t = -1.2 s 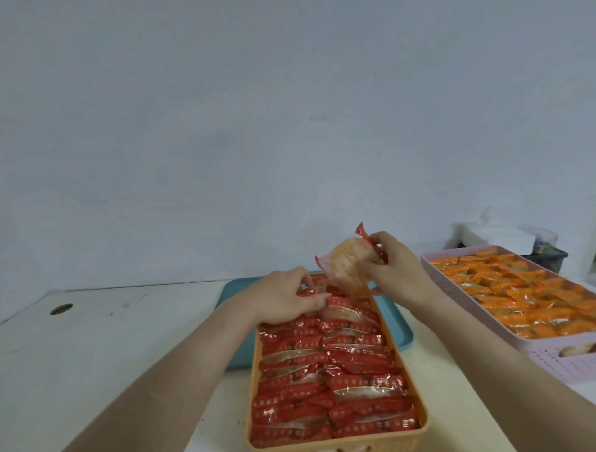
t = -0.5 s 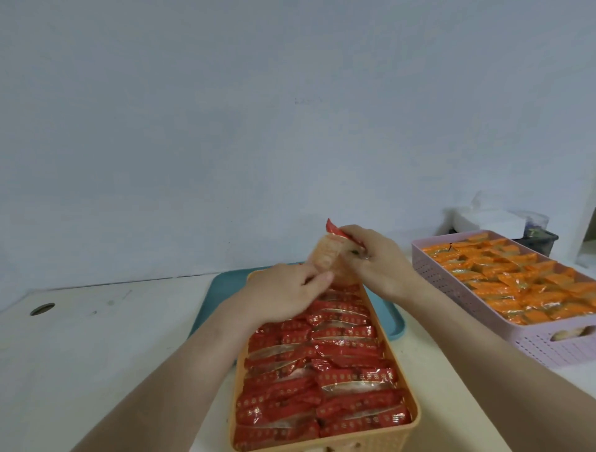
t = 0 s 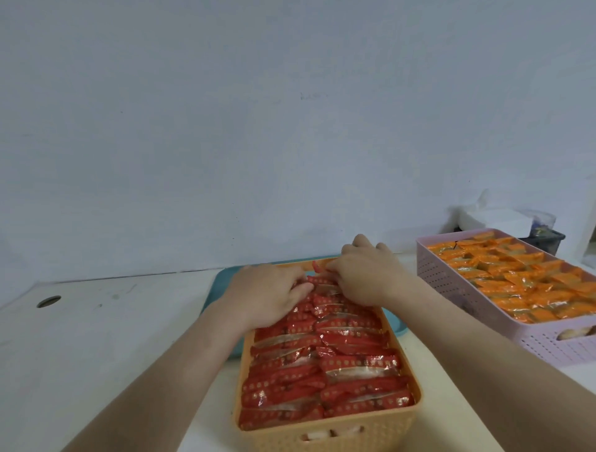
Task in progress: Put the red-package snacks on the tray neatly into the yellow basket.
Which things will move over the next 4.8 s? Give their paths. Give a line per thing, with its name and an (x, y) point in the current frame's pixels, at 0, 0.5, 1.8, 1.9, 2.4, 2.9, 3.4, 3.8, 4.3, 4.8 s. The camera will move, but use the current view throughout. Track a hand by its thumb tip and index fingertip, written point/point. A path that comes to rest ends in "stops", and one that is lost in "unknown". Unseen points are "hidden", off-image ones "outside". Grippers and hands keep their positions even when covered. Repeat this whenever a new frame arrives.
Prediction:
red-wrapped rice cracker packet: (324, 274) (316, 288) hidden hidden hidden hidden hidden hidden hidden hidden
red-wrapped rice cracker packet: hidden hidden hidden hidden (349, 326) (346, 301) (344, 286) (279, 222) (254, 251) (254, 256)
yellow plastic basket: (326, 362) (326, 362) (326, 366) (326, 362) (265, 306) (236, 299) (271, 324) (275, 330) stops
left hand: (312, 280)/(304, 284) (306, 282)/(303, 283) (277, 303)/(269, 278) (279, 336)/(285, 320) (208, 305)/(229, 293) (188, 290)/(207, 282) (213, 314)/(227, 281) (247, 269)/(257, 266) (239, 252)/(245, 247) (245, 252)/(255, 254)
right hand: (330, 271)/(327, 270) (319, 281)/(314, 286) (332, 282)/(345, 259) (362, 302)/(370, 299) (323, 260)/(319, 294) (293, 288)/(273, 288) (337, 301)/(350, 279) (291, 219)/(286, 205) (257, 262)/(270, 260) (269, 252)/(268, 252)

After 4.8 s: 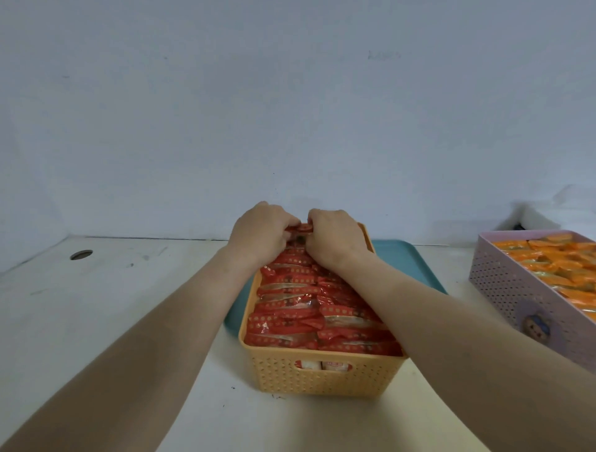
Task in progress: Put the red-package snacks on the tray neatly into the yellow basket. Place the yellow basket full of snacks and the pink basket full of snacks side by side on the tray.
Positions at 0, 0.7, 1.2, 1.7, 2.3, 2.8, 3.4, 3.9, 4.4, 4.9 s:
yellow plastic basket: (319, 317) (319, 317) (318, 311) (285, 269) (276, 265) (276, 265) (276, 265) (276, 265) (279, 261) (281, 260)
pink plastic basket: (545, 291) (545, 291) (545, 291) (545, 291) (545, 291) (494, 284) (460, 263) (372, 264) (359, 259) (367, 263)
left hand: (289, 227)/(298, 231) (286, 242)/(294, 237) (307, 361)/(278, 281) (258, 297)/(250, 259) (347, 313)/(362, 307) outside/(563, 305) (523, 280)/(530, 293) (385, 255)/(383, 268) (312, 285)/(317, 271) (326, 269)/(329, 257)
right hand: (316, 230)/(313, 230) (322, 219)/(310, 212) (362, 288)/(369, 316) (332, 262)/(319, 276) (416, 280)/(407, 240) outside outside (492, 267)/(472, 284) (451, 261)/(435, 282) (455, 253)/(451, 275)

